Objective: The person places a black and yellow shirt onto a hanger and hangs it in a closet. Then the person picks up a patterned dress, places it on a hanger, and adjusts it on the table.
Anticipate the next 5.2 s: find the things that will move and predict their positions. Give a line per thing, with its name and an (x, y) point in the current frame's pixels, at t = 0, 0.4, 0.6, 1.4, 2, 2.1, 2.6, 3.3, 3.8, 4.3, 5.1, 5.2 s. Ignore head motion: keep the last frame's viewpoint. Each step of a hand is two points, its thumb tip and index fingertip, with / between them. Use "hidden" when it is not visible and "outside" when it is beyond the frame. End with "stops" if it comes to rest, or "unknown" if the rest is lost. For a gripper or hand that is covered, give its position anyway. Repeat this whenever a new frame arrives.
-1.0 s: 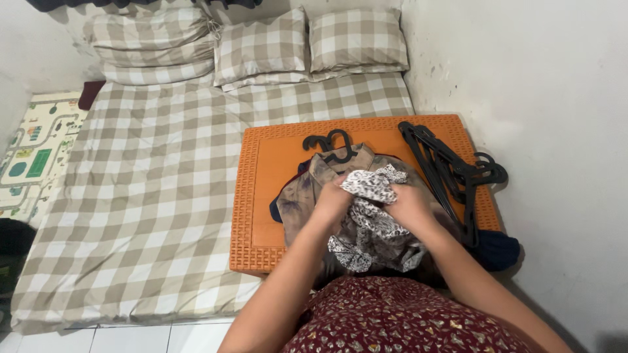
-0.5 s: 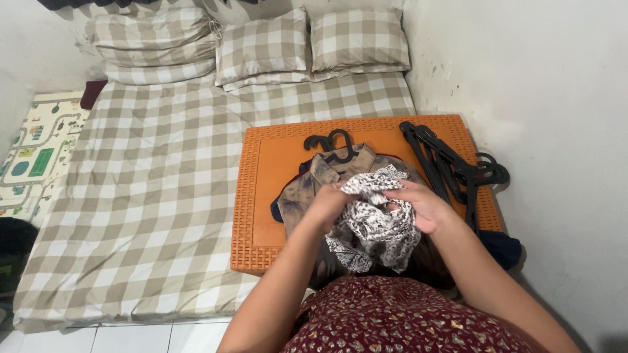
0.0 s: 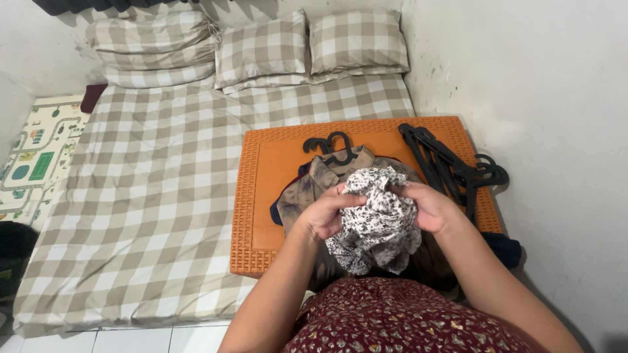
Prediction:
black and white patterned dress: (375, 218) (379, 218) (376, 222) (374, 222) (361, 210) (360, 211) (363, 225) (364, 214) (362, 220) (364, 202) (387, 185) (390, 179)
left hand: (362, 197)/(368, 187) (371, 186)/(364, 174) (381, 186)/(374, 188) (351, 188)/(334, 157) (317, 171)/(324, 158) (309, 169)/(314, 157) (368, 204)/(377, 167) (364, 154)/(342, 166) (372, 181)/(352, 168) (375, 153)/(361, 142) (364, 165)/(357, 141) (347, 142)/(354, 120)
right hand: (394, 188)/(380, 186) (404, 173)/(394, 177) (399, 173)/(387, 173) (387, 182)/(388, 191) (404, 198)/(402, 178) (409, 192)/(406, 177) (384, 192)/(380, 175) (411, 179)/(410, 156) (395, 175)/(397, 173) (412, 159)/(409, 153) (439, 127)/(428, 112) (435, 132)/(429, 110)

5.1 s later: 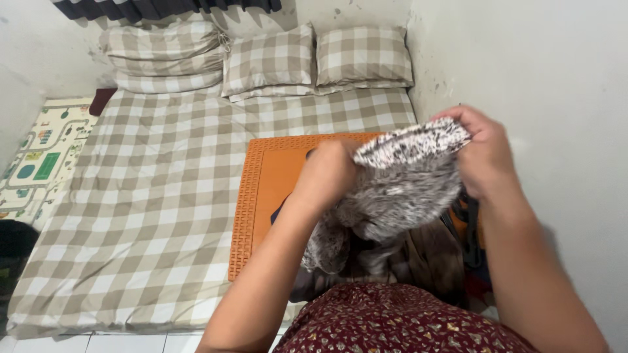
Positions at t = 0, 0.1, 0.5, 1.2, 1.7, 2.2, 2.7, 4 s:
black and white patterned dress: (388, 191) (391, 184) (375, 216) (366, 226) (365, 224) (366, 228) (365, 225) (372, 221)
left hand: (366, 170)/(359, 147) (350, 148)/(357, 127) (377, 198)/(371, 175) (377, 196)/(376, 182) (371, 197)/(371, 183) (370, 200)/(367, 183) (364, 189)/(367, 179) (370, 186)/(368, 187)
right hand: (439, 136)/(428, 122) (435, 141)/(429, 120) (415, 167)/(404, 160) (393, 203)/(394, 188) (403, 199)/(401, 187) (387, 211)/(392, 200) (386, 203)/(396, 192) (401, 184)/(386, 188)

